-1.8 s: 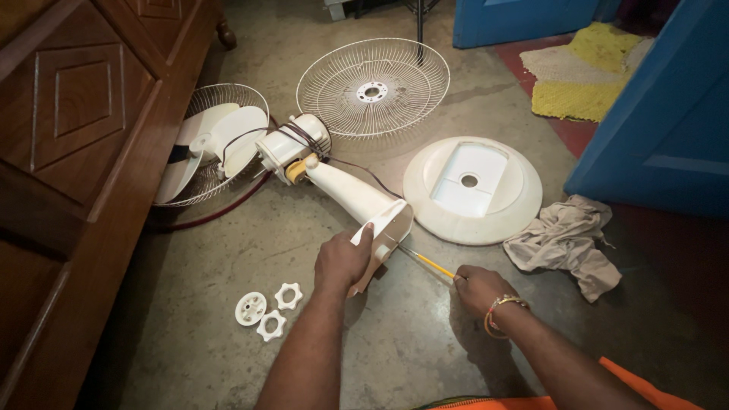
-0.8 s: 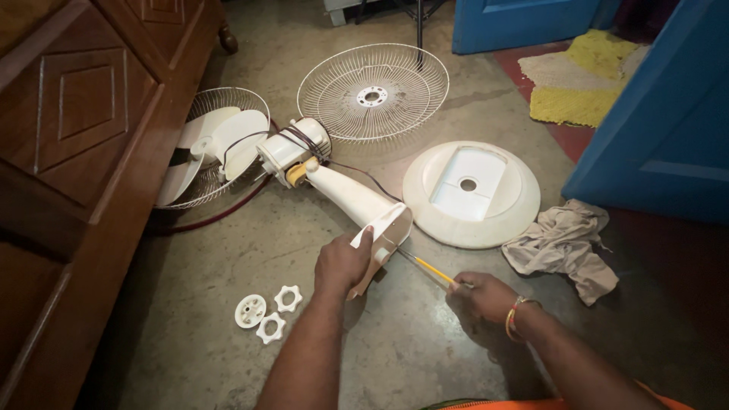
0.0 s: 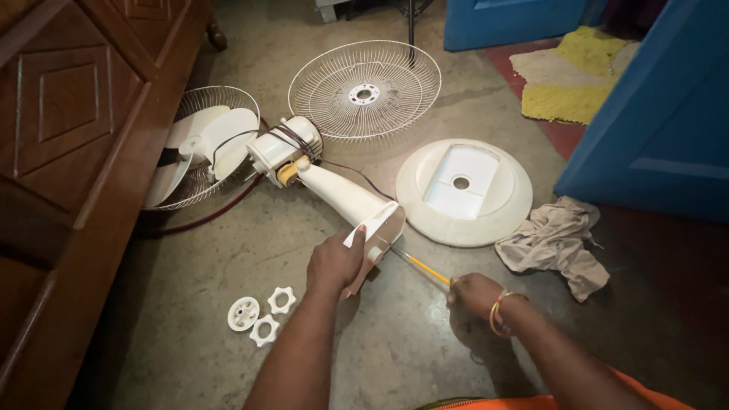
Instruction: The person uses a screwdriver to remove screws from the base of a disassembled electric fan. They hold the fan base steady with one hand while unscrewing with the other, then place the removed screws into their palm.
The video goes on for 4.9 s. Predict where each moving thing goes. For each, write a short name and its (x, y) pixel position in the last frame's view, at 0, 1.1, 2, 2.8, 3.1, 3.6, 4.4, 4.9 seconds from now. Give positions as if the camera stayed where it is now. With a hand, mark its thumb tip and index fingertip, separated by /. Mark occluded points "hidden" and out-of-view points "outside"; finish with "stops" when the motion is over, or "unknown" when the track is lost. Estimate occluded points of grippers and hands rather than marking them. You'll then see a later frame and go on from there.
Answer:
right hand: (451, 281)/(450, 299) (446, 284)/(462, 290) (452, 283)/(463, 287) (450, 286)/(458, 285) (453, 287)/(462, 298) (453, 287)/(462, 291) (454, 284)/(470, 285) (453, 283)/(469, 282)

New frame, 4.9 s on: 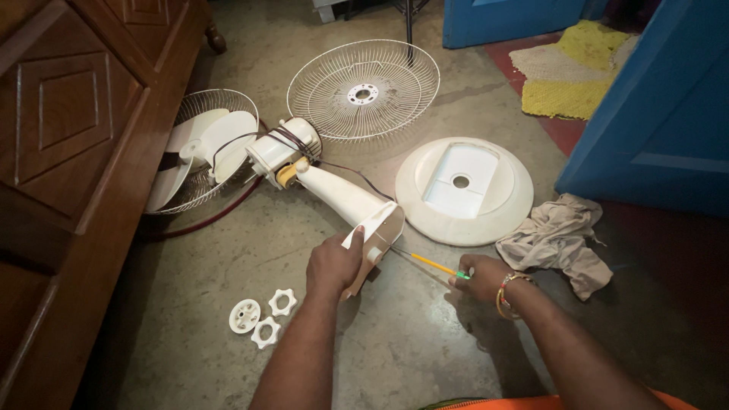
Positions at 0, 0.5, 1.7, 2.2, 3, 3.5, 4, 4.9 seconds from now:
right hand: (453, 282)/(469, 281) (450, 276)/(465, 276) (451, 273)/(465, 283) (447, 273)/(462, 275) (455, 281)/(468, 275) (449, 270)/(460, 273) (447, 269)/(455, 280) (457, 277)/(468, 264)

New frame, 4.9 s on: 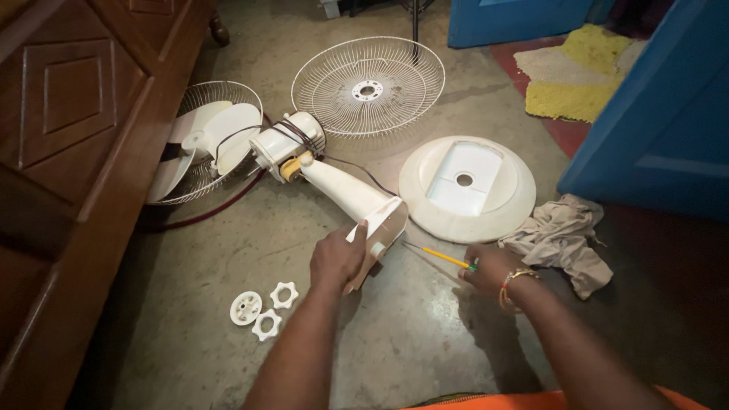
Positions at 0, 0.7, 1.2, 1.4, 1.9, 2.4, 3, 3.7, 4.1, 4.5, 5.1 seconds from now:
yellow screwdriver with green handle: (453, 261) (419, 297) (414, 296) (417, 296) (414, 286) (417, 299) (413, 300) (412, 299) (412, 304) (409, 308) (410, 311)
left hand: (364, 227)/(354, 233) (342, 230)/(347, 241) (342, 232)/(347, 242) (343, 231)/(346, 242) (352, 241)/(358, 241) (320, 246)/(305, 222) (343, 232)/(347, 241) (342, 234)/(346, 241) (342, 234)/(348, 241) (339, 238)/(342, 234) (339, 238)/(342, 245)
right hand: (459, 275)/(471, 262) (434, 309)/(439, 315) (426, 307)/(432, 314) (431, 308)/(434, 311) (429, 297)/(425, 311) (432, 309)/(434, 322) (427, 308)/(428, 320) (428, 308)/(429, 318) (425, 315)/(427, 334) (410, 317)/(408, 325) (422, 325)/(422, 342)

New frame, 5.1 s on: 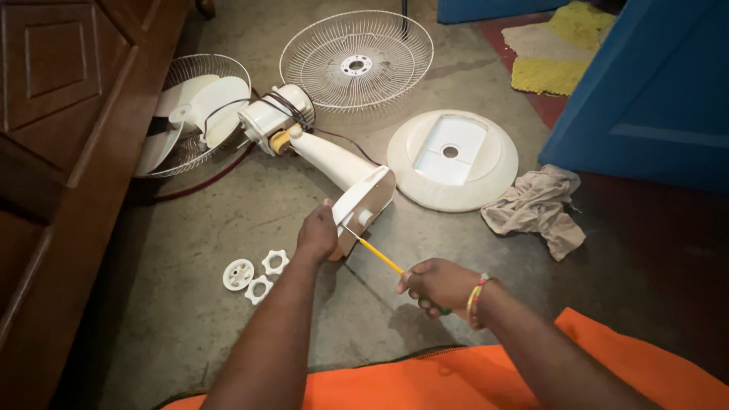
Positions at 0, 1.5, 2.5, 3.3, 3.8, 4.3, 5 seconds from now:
right hand: (404, 279)/(404, 295) (396, 269)/(413, 281) (401, 263)/(405, 291) (398, 266)/(405, 278) (398, 263)/(406, 287) stops

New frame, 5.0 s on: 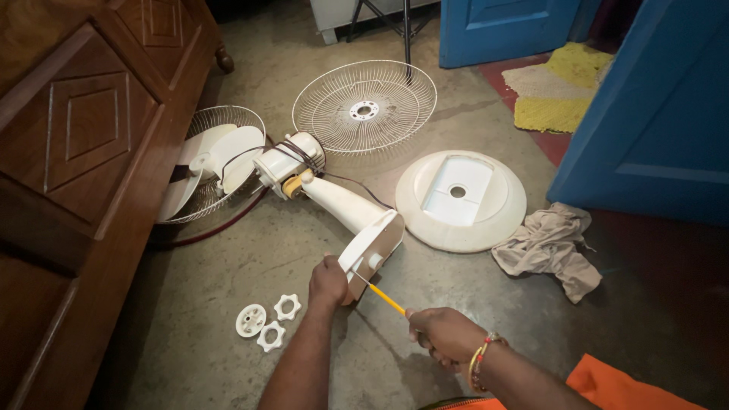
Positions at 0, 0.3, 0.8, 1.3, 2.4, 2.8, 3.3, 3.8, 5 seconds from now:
right hand: (411, 316)/(418, 339) (407, 314)/(414, 340) (412, 315)/(428, 329) (406, 324)/(427, 337) (413, 311)/(411, 335) (413, 313)/(419, 323) (410, 313)/(416, 327) (406, 306)/(410, 326) (403, 305)/(410, 313)

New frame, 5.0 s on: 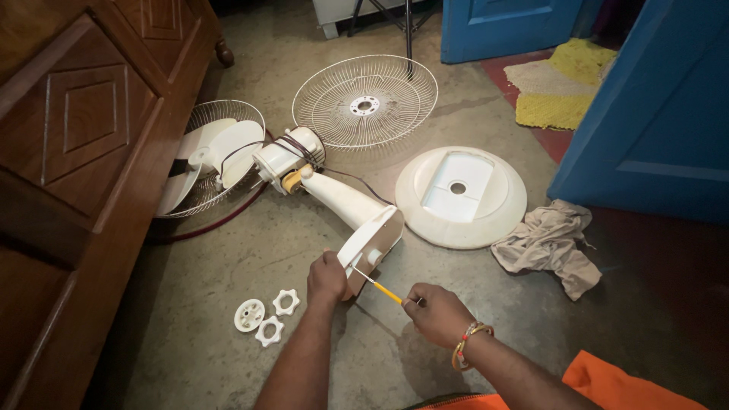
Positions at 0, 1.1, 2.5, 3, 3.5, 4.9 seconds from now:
yellow screwdriver with green handle: (403, 303) (404, 304) (432, 293) (424, 314) (406, 288) (407, 271)
white fan stand with motor: (338, 198) (338, 199) (345, 203) (340, 192) (325, 172) (325, 171)
left hand: (328, 248)/(338, 257) (327, 250)/(337, 260) (365, 290)/(338, 252) (353, 265)/(331, 253) (328, 223)/(309, 218) (316, 208)/(299, 206)
right hand: (404, 304)/(411, 312) (402, 305)/(410, 314) (438, 308)/(439, 306) (433, 332)/(431, 323) (414, 299)/(413, 295) (415, 281)/(414, 273)

